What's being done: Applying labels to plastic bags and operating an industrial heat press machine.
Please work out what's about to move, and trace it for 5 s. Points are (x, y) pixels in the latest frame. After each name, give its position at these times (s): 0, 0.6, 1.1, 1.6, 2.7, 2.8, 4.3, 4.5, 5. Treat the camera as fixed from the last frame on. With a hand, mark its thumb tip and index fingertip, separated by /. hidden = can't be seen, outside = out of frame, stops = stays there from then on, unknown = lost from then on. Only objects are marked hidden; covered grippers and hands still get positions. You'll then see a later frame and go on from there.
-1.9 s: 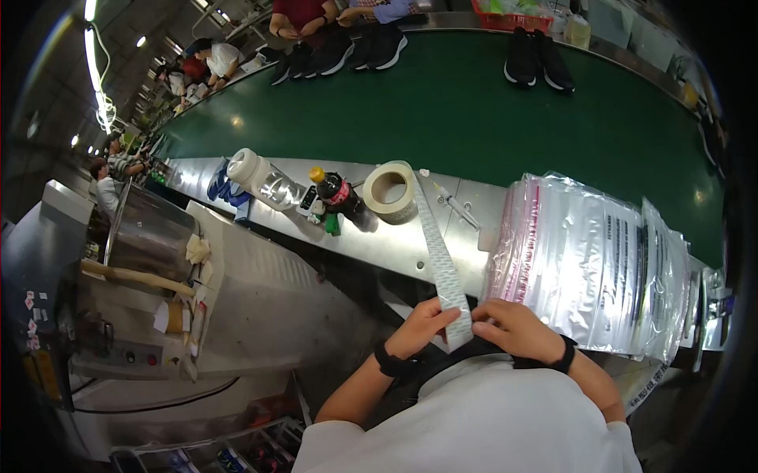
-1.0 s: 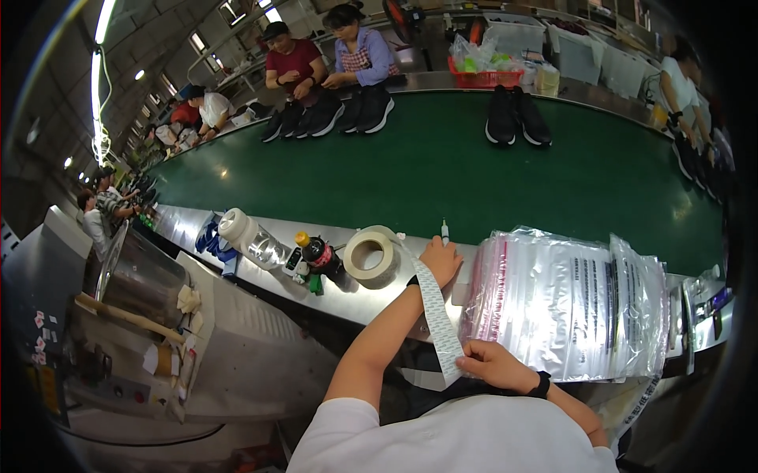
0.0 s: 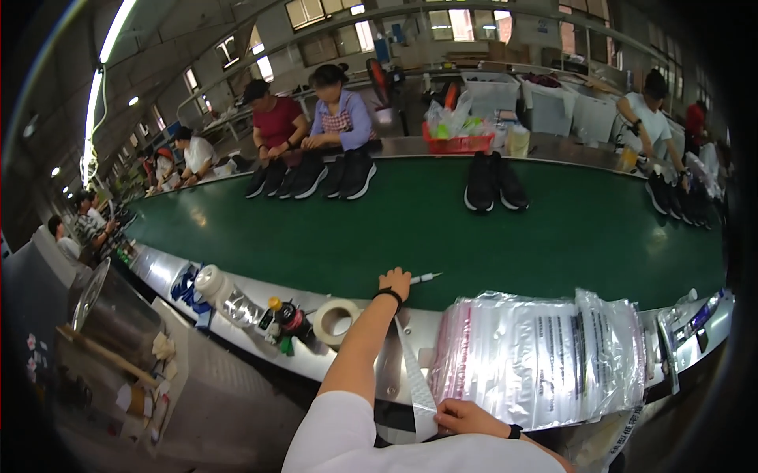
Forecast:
roll of white labels with backing strip: (411, 367) (389, 399) (385, 365) (393, 362) (355, 343) (355, 343) (389, 354) (389, 364) (377, 366)
white pen-like tool: (420, 279) (427, 327) stops
left hand: (405, 283)/(405, 276) (415, 353)/(407, 334) (399, 421)/(392, 400) (398, 400)/(399, 401) (509, 351)/(521, 364) (511, 354)/(521, 366) (391, 383)/(400, 383) (366, 349)/(378, 348) (406, 421)/(401, 399)
right hand: (435, 416)/(440, 418) (417, 431)/(421, 429) (416, 418)/(419, 417) (443, 419)/(448, 418) (543, 380)/(539, 380) (543, 381)/(539, 380) (422, 404)/(419, 399) (427, 411)/(421, 413) (437, 413)/(448, 412)

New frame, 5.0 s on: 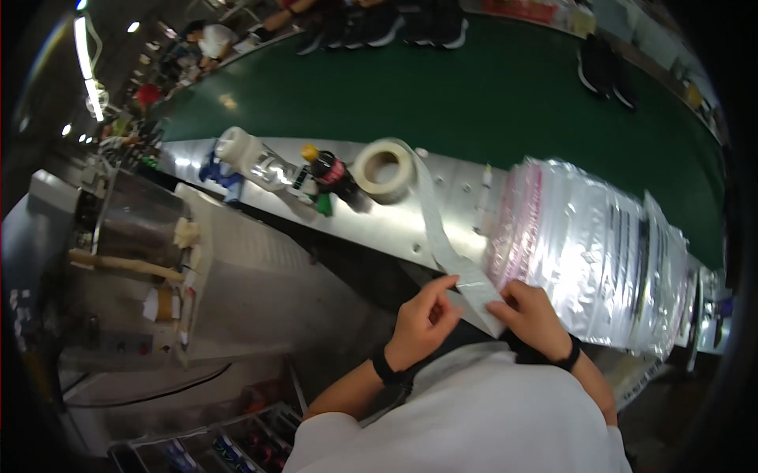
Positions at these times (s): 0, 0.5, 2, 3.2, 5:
roll of white labels with backing strip: (436, 234) (479, 227) (572, 224) (572, 224) (563, 223)
clear printed plastic bag: (586, 254) (586, 254) (586, 254) (648, 283) hidden
left hand: (457, 308)/(453, 279) (482, 314)/(485, 306) (536, 219)/(548, 249) (349, 260)/(353, 261) (481, 283)/(479, 290)
right hand: (493, 302)/(504, 303) (491, 313)/(496, 310) (546, 283)/(551, 279) (660, 350)/(663, 350) (516, 292)/(508, 286)

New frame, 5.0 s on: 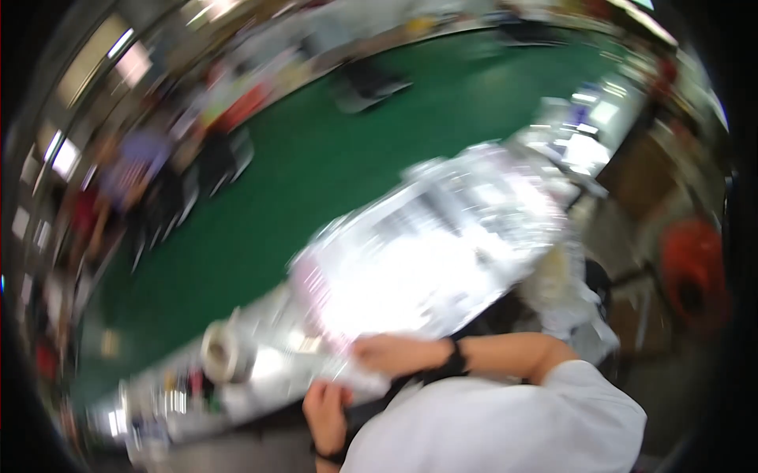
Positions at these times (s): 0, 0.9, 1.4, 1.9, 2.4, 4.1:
roll of white labels with backing strip: (284, 345) (235, 389) (220, 390) (220, 390) (220, 390) (272, 373)
left hand: (335, 383)/(341, 387) (345, 387)/(347, 385) (346, 354)/(355, 348) (330, 338)/(356, 336) (378, 288)/(394, 288) (304, 398)/(313, 394)
right hand: (364, 364)/(356, 364) (354, 385)/(358, 379) (378, 343)/(382, 331) (386, 324)/(389, 315) (405, 318)/(400, 311) (453, 444)/(429, 462)

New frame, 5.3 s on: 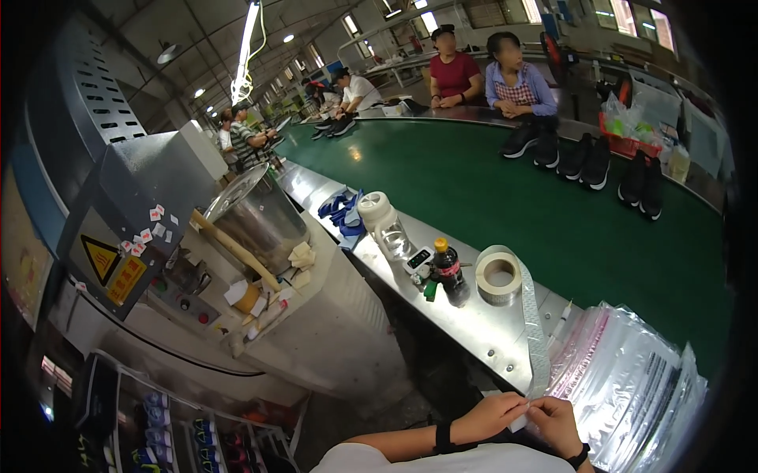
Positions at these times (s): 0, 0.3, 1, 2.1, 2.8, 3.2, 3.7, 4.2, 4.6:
roll of white labels with backing strip: (534, 325) (529, 328) (525, 325) (525, 325) (521, 343) (534, 338) (535, 334) (529, 327) (546, 318)
clear printed plastic bag: (622, 384) (622, 384) (622, 384) (638, 407) (615, 385) hidden hidden hidden hidden
left hand: (524, 410)/(525, 404) (530, 401)/(529, 403) (559, 403)/(555, 403) (470, 342)/(470, 331) (490, 382)/(497, 382) (523, 372)/(521, 378) (532, 389)/(525, 394) (532, 389)/(533, 378) (529, 399)/(537, 386)
right hand: (528, 410)/(529, 412) (543, 416)/(544, 418) (592, 404)/(595, 405) (662, 431)/(660, 427) (615, 434)/(616, 426) (523, 402)/(514, 407) (520, 403)/(522, 394) (543, 404)/(545, 404) (541, 396)/(542, 393)

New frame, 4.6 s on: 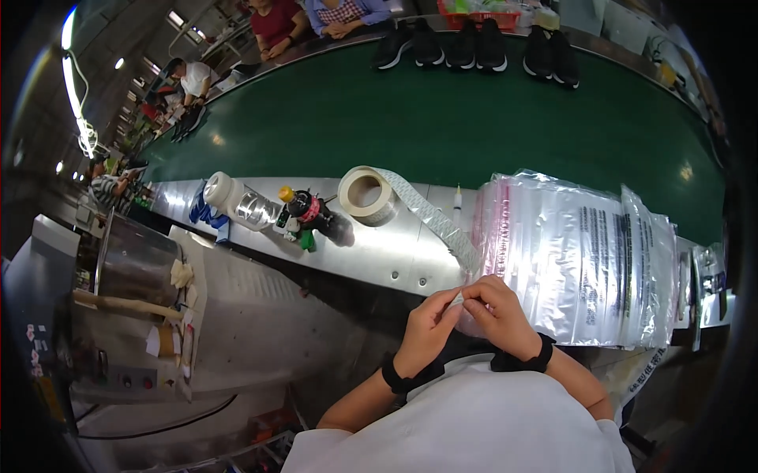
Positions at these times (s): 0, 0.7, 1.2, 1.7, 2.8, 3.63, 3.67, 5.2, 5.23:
roll of white labels with backing strip: (431, 219) (427, 244) (428, 250) (428, 241) (393, 236) stops
small white label: hidden hidden (435, 321) (452, 349) (466, 288) (527, 255) (532, 258) (498, 260) (497, 260)
left hand: (459, 310)/(461, 292) (408, 295)/(433, 291) (419, 313)/(430, 294) (443, 336)/(454, 312) (446, 280)/(466, 263) (516, 235)/(537, 262) (520, 236)/(542, 265) (483, 245)/(501, 272) (483, 247)/(502, 273)
right hand: (468, 303)/(468, 299) (485, 312)/(485, 309) (474, 307)/(472, 311) (466, 304)/(466, 308) (502, 314)/(503, 314) (590, 285)/(585, 281) (586, 286)/(580, 282) (534, 293)/(549, 285) (538, 293)/(552, 286)

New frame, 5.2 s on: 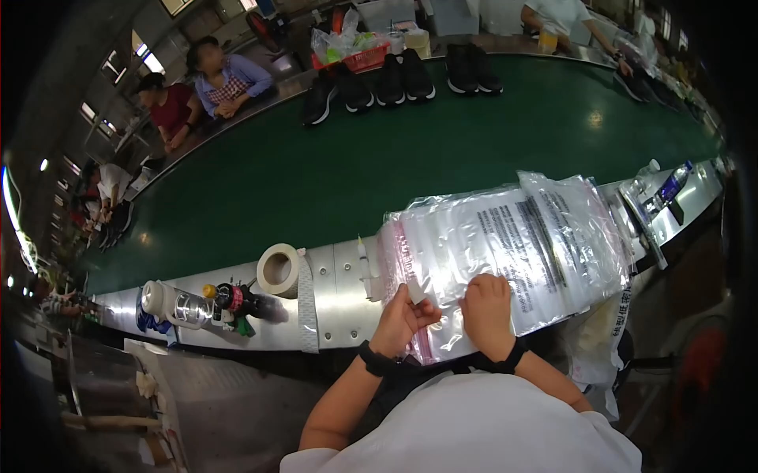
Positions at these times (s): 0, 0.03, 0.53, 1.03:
small white label: (415, 290) (414, 290) (407, 286) (456, 286)
left hand: (395, 282)/(421, 299) (397, 283)/(423, 300) (392, 281)/(415, 302) (452, 270)/(466, 274)
right hand: (461, 306)/(472, 293) (466, 304)/(476, 292) (452, 307)/(460, 298) (490, 293)/(490, 289)

